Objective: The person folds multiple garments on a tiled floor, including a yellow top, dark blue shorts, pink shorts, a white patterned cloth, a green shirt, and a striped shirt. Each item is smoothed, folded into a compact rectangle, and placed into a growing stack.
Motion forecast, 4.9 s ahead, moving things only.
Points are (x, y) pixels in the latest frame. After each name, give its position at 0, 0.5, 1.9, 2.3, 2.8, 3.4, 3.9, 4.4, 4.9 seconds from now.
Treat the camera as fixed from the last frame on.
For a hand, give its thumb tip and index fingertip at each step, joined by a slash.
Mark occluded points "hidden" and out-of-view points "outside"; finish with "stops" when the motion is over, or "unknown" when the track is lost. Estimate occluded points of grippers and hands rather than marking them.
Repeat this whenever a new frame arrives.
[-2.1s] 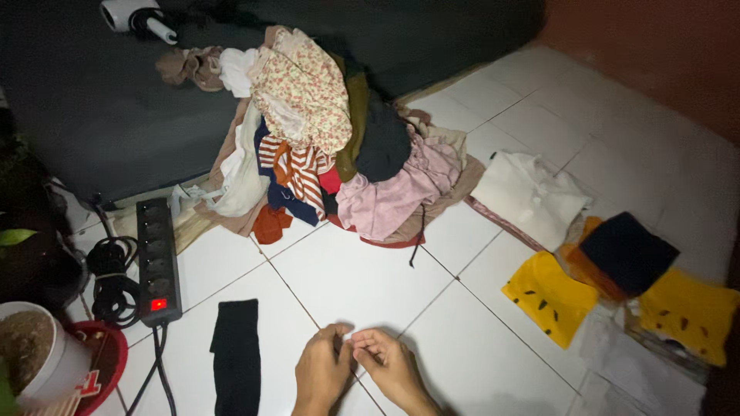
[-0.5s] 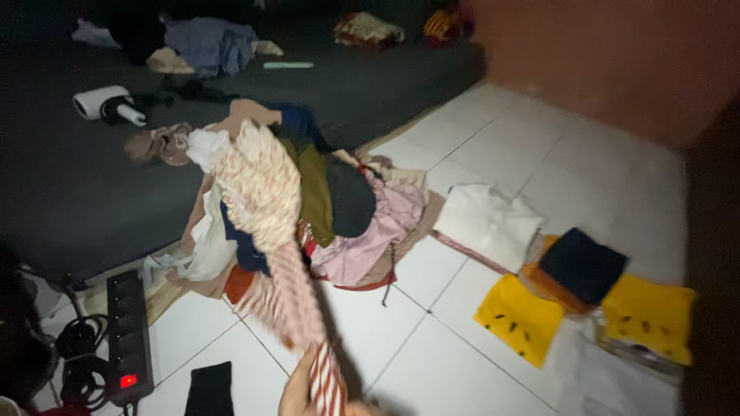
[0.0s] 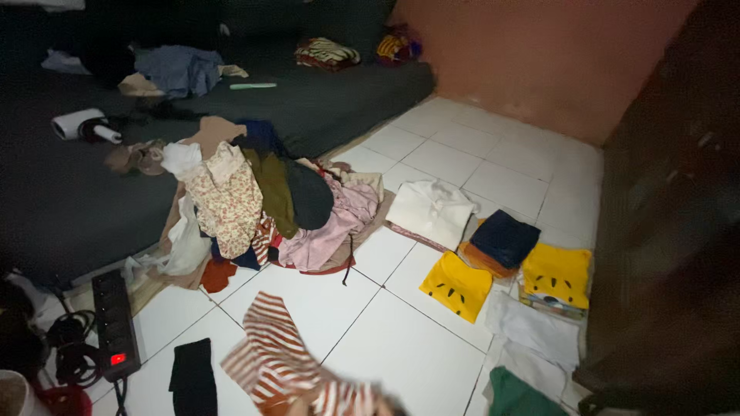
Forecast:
red and white striped shirt: (289, 367) (355, 382) (363, 341) (369, 362) (369, 360) (368, 362) (363, 368) (368, 357) (402, 314)
left hand: (341, 366)/(340, 371) (346, 357)/(326, 343) (290, 380)/(276, 384) (296, 398)/(285, 386) (295, 325)/(297, 318) (317, 330)/(309, 307) (349, 390)/(323, 346) (378, 406)/(368, 374) (454, 261)/(459, 267)
right hand: (364, 394)/(357, 382) (420, 387)/(414, 365) (434, 377)/(442, 373) (447, 385)/(454, 367) (381, 348)/(398, 311) (397, 323)/(409, 297) (404, 379)/(418, 348) (400, 388)/(411, 361) (510, 272)/(502, 273)

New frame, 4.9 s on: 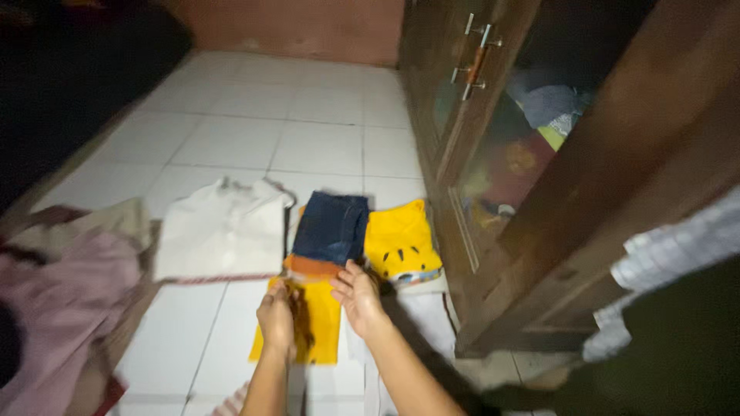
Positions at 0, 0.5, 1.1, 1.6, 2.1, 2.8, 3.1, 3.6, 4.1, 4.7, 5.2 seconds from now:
dark blue denim shorts: (331, 228) (351, 221) (345, 200) (315, 170) (309, 175) (305, 151) (348, 226) (330, 231) stops
rust orange shorts: (314, 267) (314, 267) (314, 267) (339, 243) (336, 239) (402, 212) (425, 248) (372, 279) outside outside outside
left hand: (282, 285)/(293, 286) (324, 228)/(318, 248) (333, 209)/(341, 205) (299, 185)/(318, 174) (292, 188)/(310, 178) (279, 170)/(290, 158) (334, 229)/(342, 221) (318, 226)/(309, 247) outside outside outside
right hand: (353, 266)/(347, 264) (367, 241)/(369, 244) (398, 241)/(396, 245) (360, 249)/(366, 255) (352, 236)/(357, 244) (431, 238)/(433, 224) (451, 268)/(449, 241) (400, 289)/(388, 255) outside outside outside

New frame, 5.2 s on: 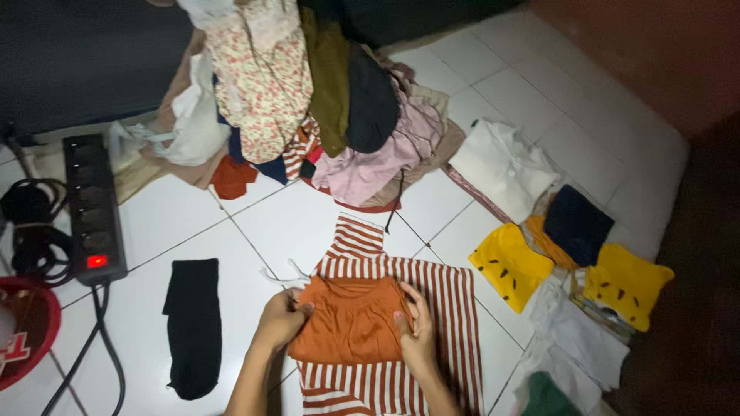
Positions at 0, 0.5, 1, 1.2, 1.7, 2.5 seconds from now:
red and white striped shirt: (387, 329) (387, 329) (387, 329) (387, 329) (429, 364) (450, 317)
rust orange shorts: (350, 320) (354, 320) (355, 313) (360, 318) (377, 312) (377, 312)
left hand: (311, 303)/(310, 300) (312, 305)/(295, 285) (353, 315)/(351, 278) (339, 318)/(331, 279) (314, 382)/(280, 365) (313, 298)/(297, 289)
right hand: (393, 310)/(402, 286) (396, 322)/(406, 294) (355, 326)/(378, 289) (381, 347)/(394, 306) outside/(455, 410) (463, 335)/(465, 336)

